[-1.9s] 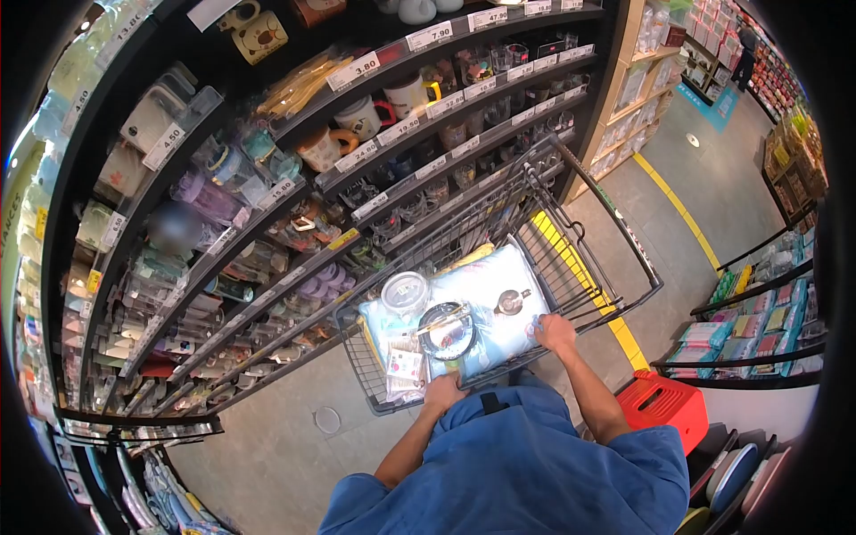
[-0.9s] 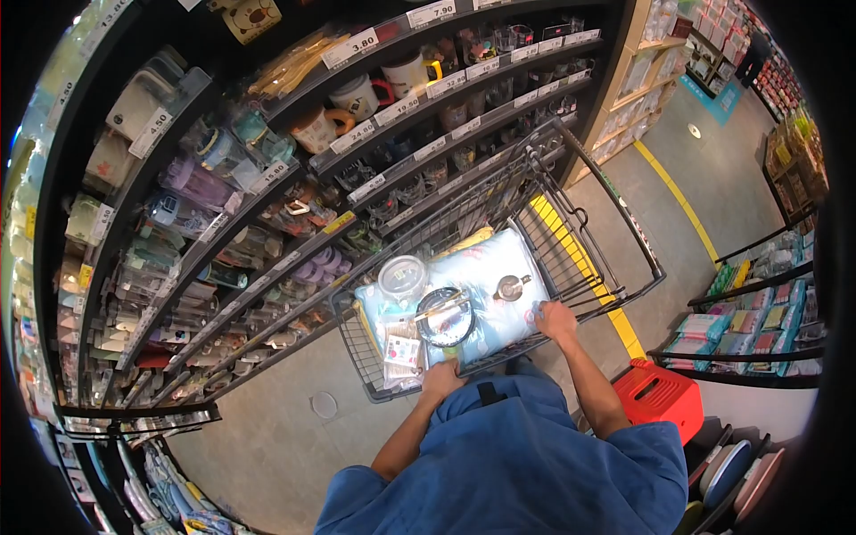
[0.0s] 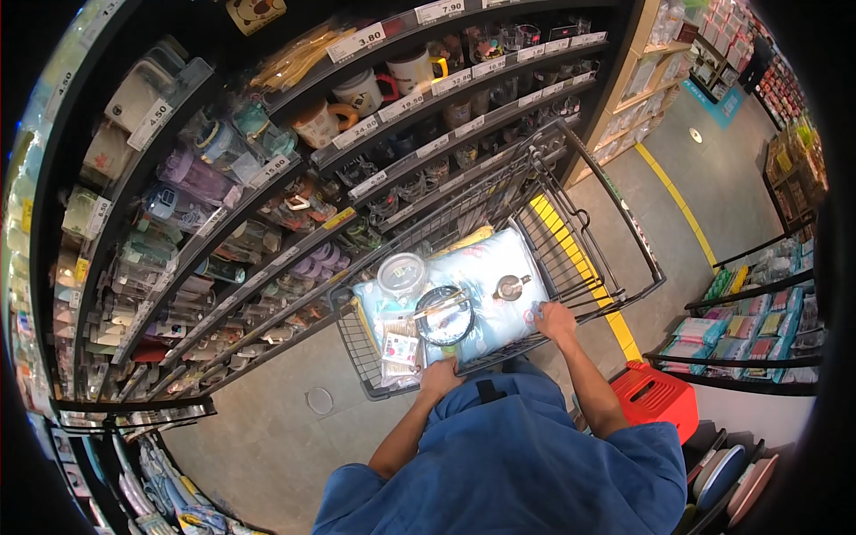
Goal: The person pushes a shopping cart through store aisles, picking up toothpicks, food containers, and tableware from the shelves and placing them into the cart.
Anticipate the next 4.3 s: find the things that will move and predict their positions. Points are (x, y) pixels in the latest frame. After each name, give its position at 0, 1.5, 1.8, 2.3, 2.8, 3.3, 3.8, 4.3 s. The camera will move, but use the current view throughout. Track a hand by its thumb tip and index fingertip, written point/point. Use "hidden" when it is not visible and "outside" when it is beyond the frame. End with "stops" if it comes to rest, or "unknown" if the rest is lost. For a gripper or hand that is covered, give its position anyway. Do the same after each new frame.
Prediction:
small steel cup: (510, 288) (510, 288) (510, 289) (514, 294) (516, 297) (515, 296) (498, 232) (435, 10)
left hand: (465, 378)/(453, 373) (512, 326)/(489, 295) (518, 309)/(491, 287) (517, 307)/(497, 286) (516, 309)/(500, 292) (514, 311)/(500, 292) (503, 273)/(473, 233) (439, 55)/(398, 4)
right hand: (537, 317)/(543, 312) (535, 290)/(533, 267) (527, 286)/(532, 265) (529, 291)/(526, 283) (532, 294)/(527, 289) (531, 307)/(526, 284) (535, 261)/(521, 216) (489, 43)/outside

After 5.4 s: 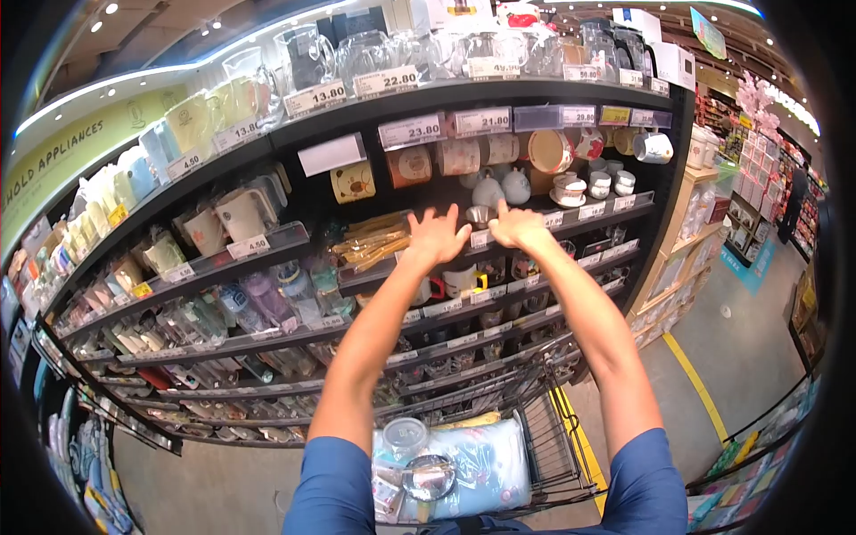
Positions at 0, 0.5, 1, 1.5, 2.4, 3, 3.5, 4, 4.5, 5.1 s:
packet of wooden utensils: (428, 468) (428, 468) (428, 468) (426, 470) (396, 255) (382, 245) stops
left hand: (470, 230)/(452, 206) (379, 441)/(373, 431) (412, 504)/(404, 494) (407, 475)/(393, 459) (357, 291)/(363, 275) (361, 328)/(363, 308) (396, 515)/(395, 510) (371, 490)/(370, 484) (345, 493)/(336, 491) (346, 499)/(342, 497)
right hand: (496, 222)/(505, 202) (550, 390)/(542, 377) (478, 486)/(476, 473) (443, 474)/(447, 456) (426, 270)/(439, 231) (435, 258)/(437, 228) (491, 504)/(492, 498) stops

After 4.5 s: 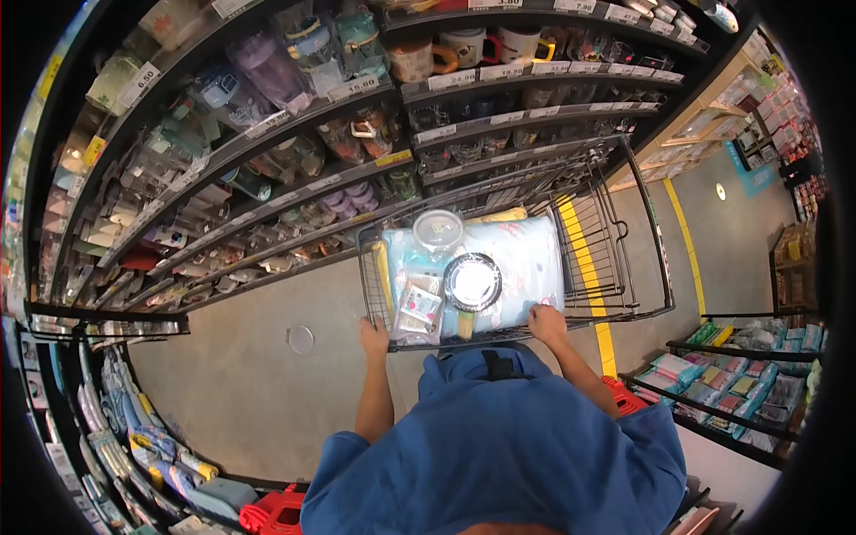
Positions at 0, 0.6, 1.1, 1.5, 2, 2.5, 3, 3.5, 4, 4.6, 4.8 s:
wire shopping cart: (508, 257) (508, 257) (510, 261) (509, 265) (503, 280) (499, 281) (485, 291) (466, 300) (454, 322) (426, 349) (418, 355)
left hand: (376, 316)/(365, 315) (379, 323)/(374, 322) (377, 324)/(372, 327) (379, 334)/(373, 335) (378, 347)/(373, 348) (373, 347)/(366, 346) (362, 350)/(357, 349) (349, 362)/(346, 359) (333, 377)/(320, 377) (360, 456)/(363, 446) outside
right hand: (532, 318)/(534, 314) (533, 316)/(537, 315) (532, 319)/(535, 317) (531, 326)/(535, 324) (529, 337)/(530, 334) (523, 339)/(525, 336) (512, 346)/(515, 343) (497, 359)/(502, 355) (473, 378)/(478, 374) (439, 405)/(444, 403) (428, 409)/(434, 406)

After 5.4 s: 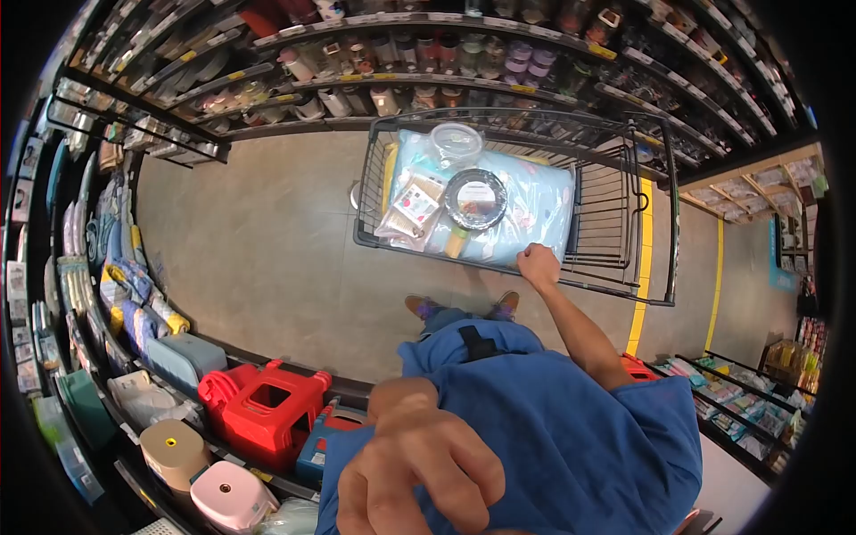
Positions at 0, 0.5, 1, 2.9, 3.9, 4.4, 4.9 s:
wire shopping cart: (515, 201) (475, 184) (442, 176) hidden (257, 165) (251, 153) (247, 148)
left hand: outside (207, 481)/(181, 471) (104, 357)/(90, 340) unknown
right hand: (526, 254)/(530, 256) (472, 232)/(479, 234) (429, 220)/(437, 222) unknown

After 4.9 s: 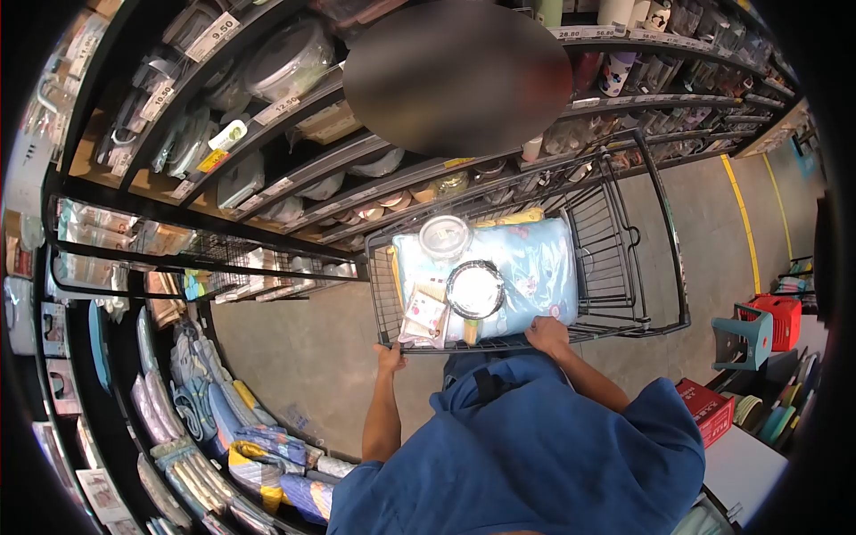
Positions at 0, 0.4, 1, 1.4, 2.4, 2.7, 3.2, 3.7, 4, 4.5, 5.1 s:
clear round plastic container: (444, 238) (444, 238) (443, 234) (458, 230) (475, 74) (489, 70) stops
wrapped stack of foil bowls: (475, 289) (475, 289) (475, 289) (475, 289) (475, 289) (475, 289) (473, 287) (482, 249) (489, 112) outside outside
left hand: (400, 341)/(388, 346) (401, 339)/(395, 344) (421, 245)/(408, 235) (449, 247)/(439, 223) (447, 67)/(444, 58) (435, 140)/(423, 116) (449, 305)/(437, 288) (464, 268)/(451, 240) (456, 155)/(436, 103) (421, 9)/outside outside
right hand: (529, 331)/(536, 328) (529, 326)/(536, 322) (464, 231)/(479, 216) (470, 229)/(483, 211) (493, 42)/(500, 26) (521, 127)/(525, 112) (497, 294)/(505, 277) (502, 266)/(516, 235) (529, 141)/(536, 95) outside outside

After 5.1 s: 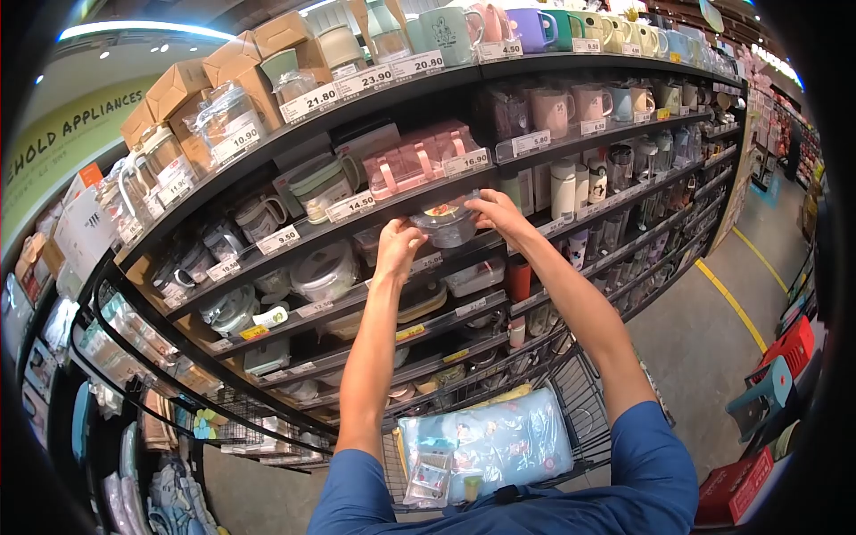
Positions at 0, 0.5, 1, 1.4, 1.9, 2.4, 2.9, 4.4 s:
wire shopping cart: (515, 423) (515, 423) (515, 423) (515, 423) (515, 423) (506, 441) (493, 453) (438, 481)
left hand: (421, 230)/(419, 216) (413, 247)/(408, 231) (459, 503)/(462, 505) (494, 470)/(488, 475) (498, 503)/(490, 501) (482, 534)/(473, 517) outside (297, 524)/(301, 522)
right hand: (469, 203)/(468, 203) (482, 220)/(483, 217) (550, 469)/(554, 460) (509, 483)/(508, 474) (514, 502)/(516, 496) (507, 511)/(512, 505) (487, 525)/(493, 518) outside

